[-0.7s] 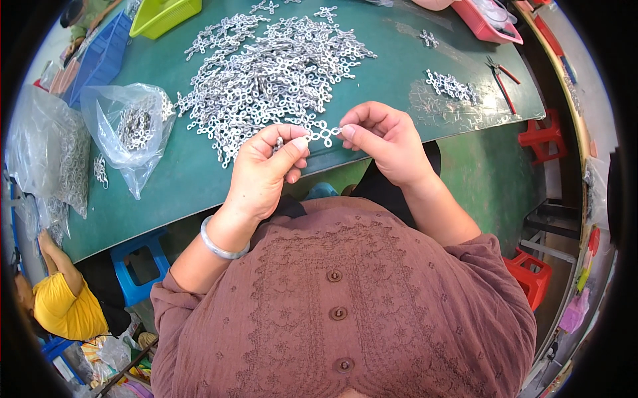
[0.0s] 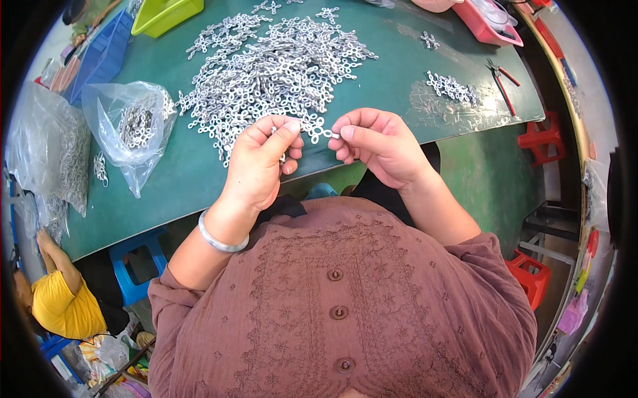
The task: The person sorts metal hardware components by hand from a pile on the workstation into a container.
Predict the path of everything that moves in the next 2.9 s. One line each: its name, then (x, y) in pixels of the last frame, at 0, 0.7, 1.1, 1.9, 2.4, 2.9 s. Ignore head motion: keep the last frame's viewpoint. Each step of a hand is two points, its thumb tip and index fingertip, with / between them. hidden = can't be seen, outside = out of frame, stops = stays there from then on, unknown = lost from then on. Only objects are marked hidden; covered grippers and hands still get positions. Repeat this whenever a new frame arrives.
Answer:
silver cross-shaped looped metal piece: (316, 130) (320, 130) (320, 131) (310, 137) (373, 87) (466, 68)
small bunch of silver looped metal pieces: (279, 147) (275, 141) (276, 141) (273, 143) (271, 157) (257, 161)
left hand: (292, 123)/(297, 128) (295, 134)/(301, 125) (295, 132)/(301, 127) (292, 130)/(296, 125) (273, 125)/(288, 126) (260, 135)/(271, 120)
right hand: (345, 128)/(338, 128) (344, 132)/(343, 118) (343, 134)/(343, 118) (324, 151)/(313, 133) (388, 105)/(384, 85) (471, 75)/(470, 67)

